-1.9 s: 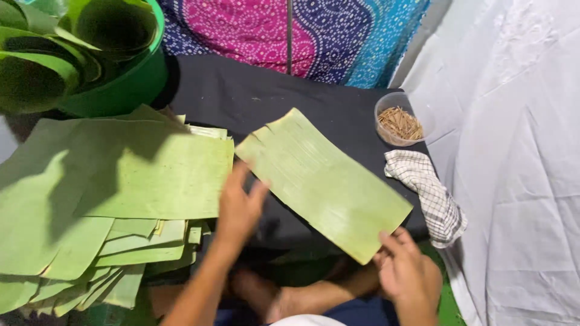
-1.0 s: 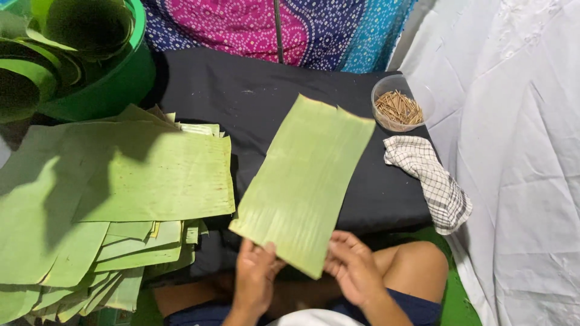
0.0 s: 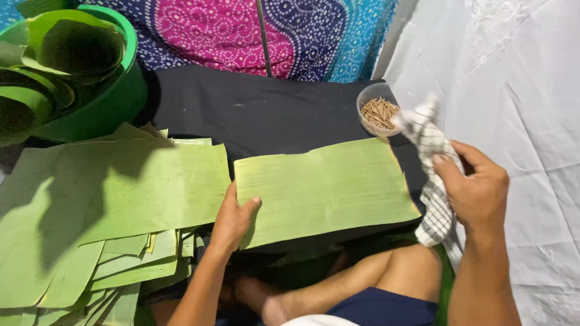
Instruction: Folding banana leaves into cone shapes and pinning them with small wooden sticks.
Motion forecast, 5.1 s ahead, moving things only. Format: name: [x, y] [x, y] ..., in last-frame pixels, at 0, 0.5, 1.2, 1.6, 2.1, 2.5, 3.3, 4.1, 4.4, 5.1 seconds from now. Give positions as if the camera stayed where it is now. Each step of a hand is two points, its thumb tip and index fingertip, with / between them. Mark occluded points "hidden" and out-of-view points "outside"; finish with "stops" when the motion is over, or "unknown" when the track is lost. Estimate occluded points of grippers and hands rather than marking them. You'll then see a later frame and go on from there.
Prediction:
banana leaf piece with split yellow edge: [324, 190] [343, 183] [337, 186] [337, 186] [337, 186] [337, 186] [337, 186] [331, 185] [316, 188] [293, 189]
white checkered cloth: [433, 168] [283, 191] [293, 195] [294, 191] [282, 188] [357, 172] [271, 203] [518, 164] [474, 166] [313, 170]
wide flat banana leaf sheet: [156, 190] [156, 190] [181, 185] [152, 176] [105, 196] stops
left hand: [258, 197]/[248, 176] [254, 190]/[250, 179] [171, 187]/[142, 169] [98, 191]/[59, 169] [255, 226]/[247, 199] [285, 234]/[266, 202] [264, 237]/[266, 218] [233, 196]/[235, 181] [236, 159]/[237, 155] [235, 180]/[235, 173]
right hand: [440, 158]/[446, 142] [265, 206]/[261, 178] [280, 202]/[280, 175] [277, 199]/[279, 173] [263, 199]/[262, 174] [332, 173]/[338, 148] [260, 210]/[254, 190] [523, 165]/[534, 149] [470, 161]/[479, 140] [289, 173]/[291, 148]

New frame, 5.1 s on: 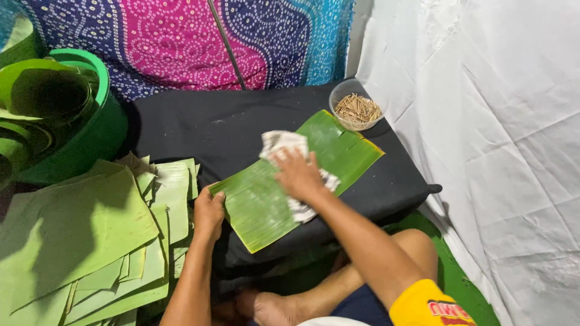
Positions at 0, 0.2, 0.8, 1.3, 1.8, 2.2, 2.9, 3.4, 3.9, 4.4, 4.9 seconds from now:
banana leaf piece with split yellow edge: [281, 192] [290, 183] [295, 196] [282, 165] [304, 182] [304, 190] stops
white checkered cloth: [295, 170] [334, 155] [318, 173] [400, 169] [392, 148] stops
left hand: [223, 191]/[223, 184] [221, 190]/[220, 182] [223, 185]/[222, 178] [193, 162]/[196, 152] [227, 250]/[243, 245] [254, 265]/[247, 224] [246, 243]/[246, 217] [284, 260]/[279, 214] [306, 238]/[308, 206] [302, 228]/[302, 203] [300, 201]/[297, 190]
right hand: [274, 176]/[273, 153] [317, 158]/[315, 137] [297, 180]/[299, 154] [406, 147]/[406, 135] [399, 141]/[368, 150] [376, 174]/[368, 157] [386, 159]/[372, 155] [371, 171]/[363, 159] [373, 175]/[365, 165] [371, 169]/[363, 156] [361, 180]/[343, 161]

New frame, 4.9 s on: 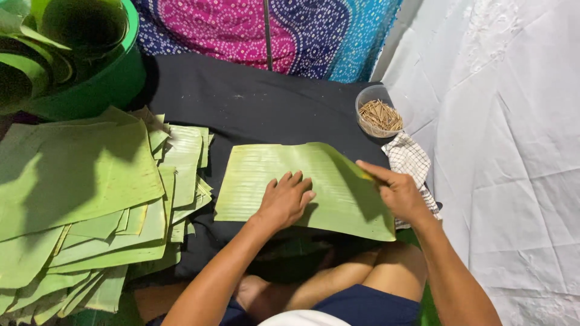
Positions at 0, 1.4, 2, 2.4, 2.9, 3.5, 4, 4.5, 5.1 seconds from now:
banana leaf piece with split yellow edge: [315, 186] [302, 194] [313, 185] [315, 176] [309, 188] [313, 191] [296, 136] [307, 147] [318, 147]
left hand: [311, 195]/[309, 184] [307, 173]/[320, 162] [304, 156]/[309, 149] [296, 147]/[296, 139] [280, 165]/[284, 158] [285, 175]/[297, 159] [273, 146]/[278, 129] [290, 171]/[271, 139] [299, 177]/[296, 164]
right hand: [375, 185]/[361, 163] [350, 225]/[337, 208] [391, 208]/[419, 170] [363, 205]/[367, 179] [360, 195]/[352, 177] [358, 186]/[354, 173] [364, 186]/[349, 177] [307, 206]/[310, 172] [331, 160]/[325, 148]

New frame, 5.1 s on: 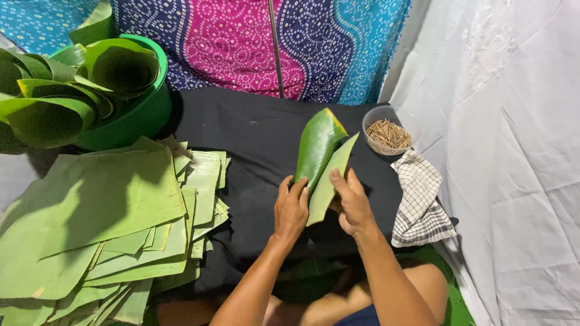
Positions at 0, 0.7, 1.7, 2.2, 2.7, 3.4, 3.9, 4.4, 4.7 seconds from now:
banana leaf piece with split yellow edge: [322, 161] [323, 154] [308, 207] [298, 203] [300, 203] [302, 205] [304, 213] [295, 209] [299, 197]
left hand: [306, 190]/[303, 178] [316, 196]/[315, 188] [292, 185]/[291, 176] [288, 180]/[285, 169] [286, 200]/[282, 209] [300, 205]/[301, 209] [302, 189]/[310, 201] [300, 197]/[302, 196] [289, 195]/[290, 192]
right hand: [333, 173]/[329, 162] [322, 172]/[322, 167] [310, 213]/[316, 177] [316, 246]/[300, 195] [324, 232]/[318, 189] [330, 224]/[318, 190] [326, 216]/[316, 185] [311, 208]/[305, 181] [316, 211]/[316, 185]

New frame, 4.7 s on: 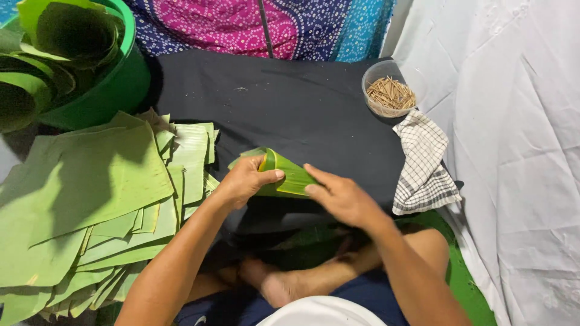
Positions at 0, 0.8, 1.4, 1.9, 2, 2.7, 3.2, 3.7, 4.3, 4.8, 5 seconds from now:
banana leaf piece with split yellow edge: [292, 177] [289, 179] [284, 172] [312, 155] [324, 148] [359, 129] [363, 128] [363, 130] [353, 132] [326, 142] [318, 142]
left hand: [282, 174]/[283, 170] [280, 162]/[287, 169] [276, 168]/[280, 167] [305, 159]/[304, 148] [317, 153]/[313, 140] [354, 132]/[351, 124] [359, 130]/[356, 122] [359, 131]/[354, 127] [350, 135]/[348, 127] [318, 147]/[315, 138] [311, 151]/[309, 141]
right hand: [311, 191]/[311, 163] [322, 195]/[301, 167] [318, 192]/[286, 170] [356, 172]/[359, 142] [375, 154]/[379, 135] [398, 107]/[397, 98] [392, 110]/[391, 106] [386, 111]/[387, 109] [394, 99]/[396, 101] [385, 117]/[392, 113] [367, 150]/[369, 146]

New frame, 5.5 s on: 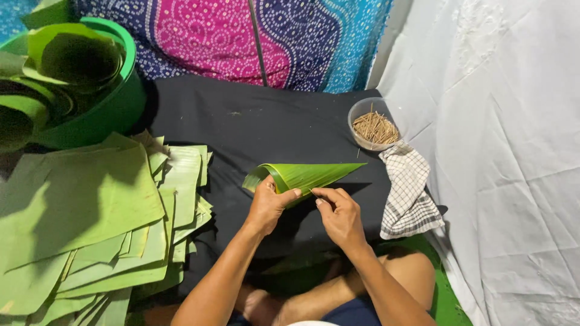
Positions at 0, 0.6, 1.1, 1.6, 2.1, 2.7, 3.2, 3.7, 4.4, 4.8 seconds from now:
banana leaf piece with split yellow edge: [299, 177] [292, 183] [295, 185] [295, 188] [295, 188] [293, 190] [289, 190] [295, 191] [299, 191] [300, 191]
small wooden stick: [313, 190] [307, 195] [308, 197] [314, 204] [308, 206] [314, 197] [311, 200] [311, 202] hidden hidden
left hand: [299, 191]/[296, 176] [292, 197]/[288, 181] [296, 198]/[293, 182] [301, 203]/[298, 197] [298, 201]/[295, 191] [297, 202]/[291, 188] [295, 201]/[289, 194] [298, 202]/[292, 193] [297, 199]/[296, 195] [297, 201]/[297, 194]
right hand: [319, 201]/[315, 190] [314, 205]/[310, 193] [317, 208]/[313, 196] [318, 209]/[315, 202] [312, 208]/[311, 205] [320, 198]/[322, 193] [317, 204]/[316, 201] stops

